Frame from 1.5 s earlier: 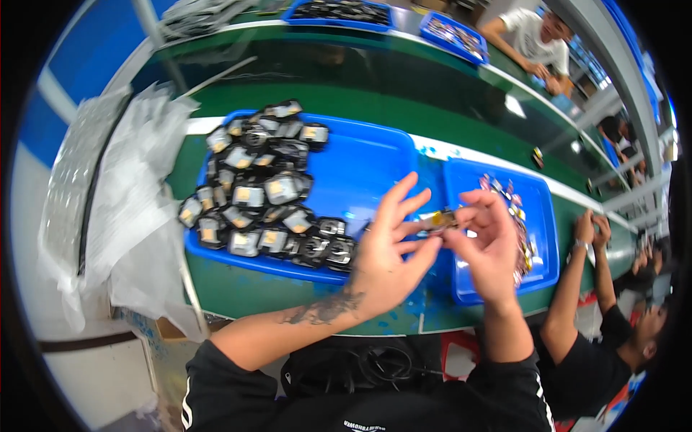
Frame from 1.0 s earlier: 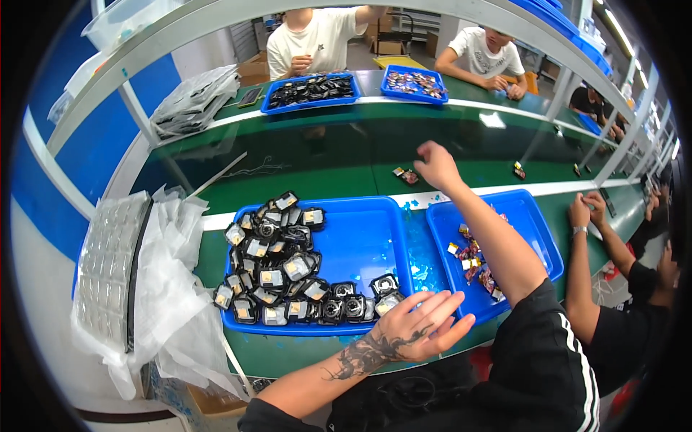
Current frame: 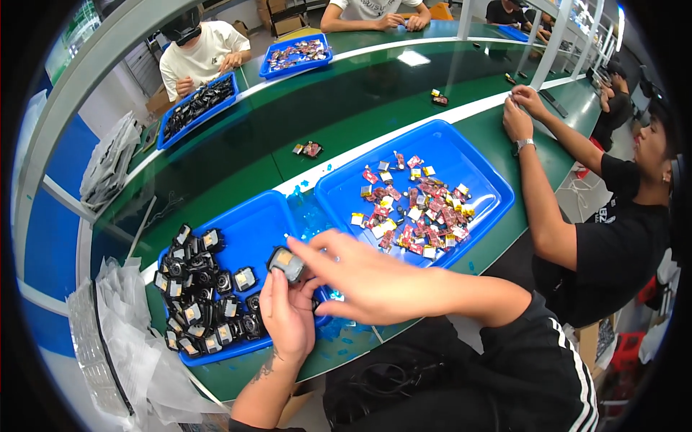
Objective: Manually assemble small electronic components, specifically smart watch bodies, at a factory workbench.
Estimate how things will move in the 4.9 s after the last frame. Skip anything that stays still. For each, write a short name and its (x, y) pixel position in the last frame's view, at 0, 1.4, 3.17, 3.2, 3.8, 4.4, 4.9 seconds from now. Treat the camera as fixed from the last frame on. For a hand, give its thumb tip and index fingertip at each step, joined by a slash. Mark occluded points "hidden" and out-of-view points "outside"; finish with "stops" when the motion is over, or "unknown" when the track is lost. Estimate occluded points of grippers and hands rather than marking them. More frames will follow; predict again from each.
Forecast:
black smart watch case: (287, 265) (299, 258) (317, 261) (318, 260) (322, 258) (340, 271) (325, 261)
red circuit board with battery: hidden (395, 252) (379, 251) (376, 257) (329, 286) (346, 303) (341, 294)
left hand: (269, 270)/(293, 250) (282, 265)/(293, 247) (300, 267)/(307, 249) (302, 267)/(308, 249) (322, 280)/(319, 253) (333, 293)/(329, 264) (326, 287)/(314, 260)
right hand: (326, 298)/(297, 252) (393, 258)/(384, 251) (390, 243)/(385, 238) (387, 247)/(382, 242) (332, 266)/(330, 261) (333, 277)/(346, 257) (339, 284)/(329, 271)

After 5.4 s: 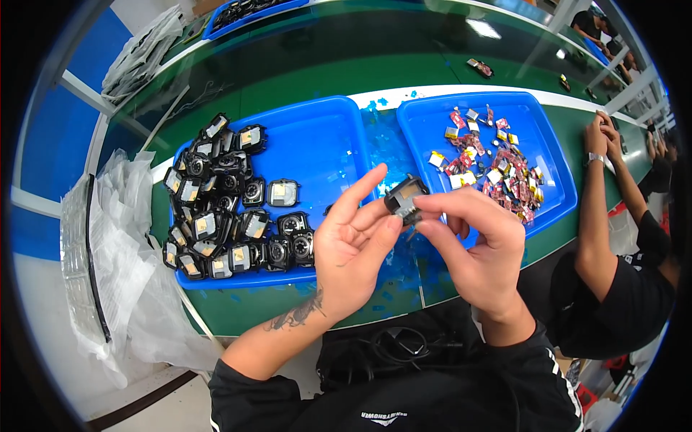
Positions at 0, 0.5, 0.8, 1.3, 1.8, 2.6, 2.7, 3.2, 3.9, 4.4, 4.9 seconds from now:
black smart watch case: (407, 199) (417, 203) (429, 220) (404, 215) (377, 184) (397, 207) (396, 204) (416, 204) (411, 225) (398, 204) (394, 197)
red circuit board with battery: (414, 230) (417, 237) (428, 253) (405, 243) (401, 269) (445, 222) (439, 226) (445, 222) (431, 240) (455, 243) (482, 233)
left hand: (394, 222)/(385, 174) (407, 234)/(408, 188) (412, 246)/(418, 200) (395, 216)/(401, 196) (365, 187)/(368, 170) (387, 206)/(408, 175) (392, 214)/(393, 166) (428, 230)/(434, 210) (418, 236)/(425, 220) (400, 211)/(390, 185) (401, 207)/(400, 179)
right hand: (425, 226)/(421, 206) (424, 218)/(429, 214) (421, 226)/(452, 203) (435, 236)/(447, 200) (420, 272)/(417, 262) (454, 216)/(453, 208) (451, 211)/(446, 205) (448, 221)/(447, 210) (441, 235)/(446, 222) (465, 227)/(471, 234) (486, 212)/(484, 207)

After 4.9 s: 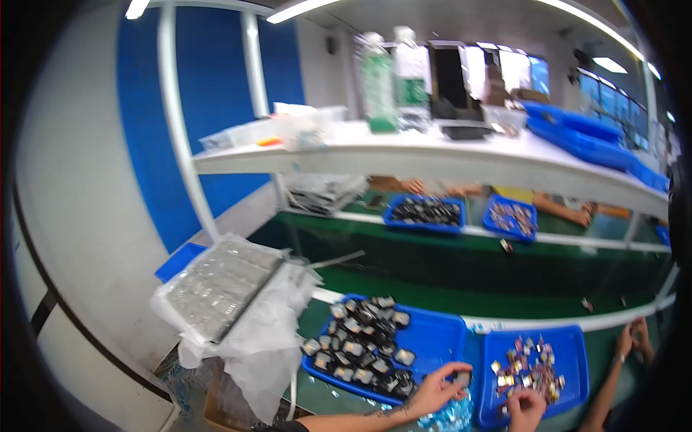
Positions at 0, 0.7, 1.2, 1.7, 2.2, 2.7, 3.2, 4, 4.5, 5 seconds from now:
black smart watch case: (461, 378) (458, 378) (460, 386) (451, 389) (453, 393) (454, 393) (448, 385) (441, 382) (434, 379) (435, 383)
red circuit board with battery: (505, 409) (505, 393) (484, 394) (477, 392) (464, 399) (465, 399) (466, 389) hidden hidden (461, 383)
left hand: (463, 384)/(469, 369) (458, 390)/(464, 385) (465, 405)/(472, 388) (461, 402)/(465, 395) (465, 405)/(466, 399) (462, 405)/(465, 401) (463, 394)/(465, 387) (448, 392)/(449, 389) (445, 383)/(448, 379) (454, 383)/(456, 377)
right hand: (512, 396)/(512, 394) (524, 385)/(520, 380) (489, 393)/(488, 387) (480, 394)/(483, 381) (478, 400)/(485, 384) (471, 404)/(489, 395) (473, 394)/(478, 390) (461, 382)/(454, 388) (457, 378)/(454, 380) (471, 381)/(461, 388)

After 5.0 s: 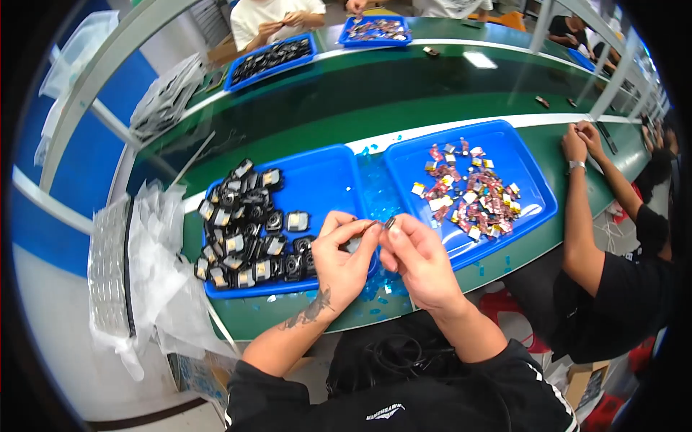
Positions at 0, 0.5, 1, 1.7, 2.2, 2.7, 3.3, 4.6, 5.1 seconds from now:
black smart watch case: (353, 241) (352, 230) (352, 220) (348, 219) (350, 215) (350, 220) (345, 219) (374, 229) (370, 226)
red circuit board with battery: (383, 229) (381, 221) outside hidden hidden hidden hidden hidden hidden
left hand: (376, 231)/(375, 224) (381, 237)/(386, 235) (360, 217)/(353, 197) (342, 218)/(334, 210) (350, 221)/(345, 205) (351, 217)/(352, 205) (348, 219)/(345, 206) (397, 245)/(391, 235) (395, 241)/(390, 233)
right hand: (392, 224)/(384, 238) (385, 230)/(381, 220) outside outside (472, 159)/(474, 154) (485, 152)/(479, 142) (412, 230)/(412, 219) (406, 236)/(410, 230) (416, 237)/(413, 226)

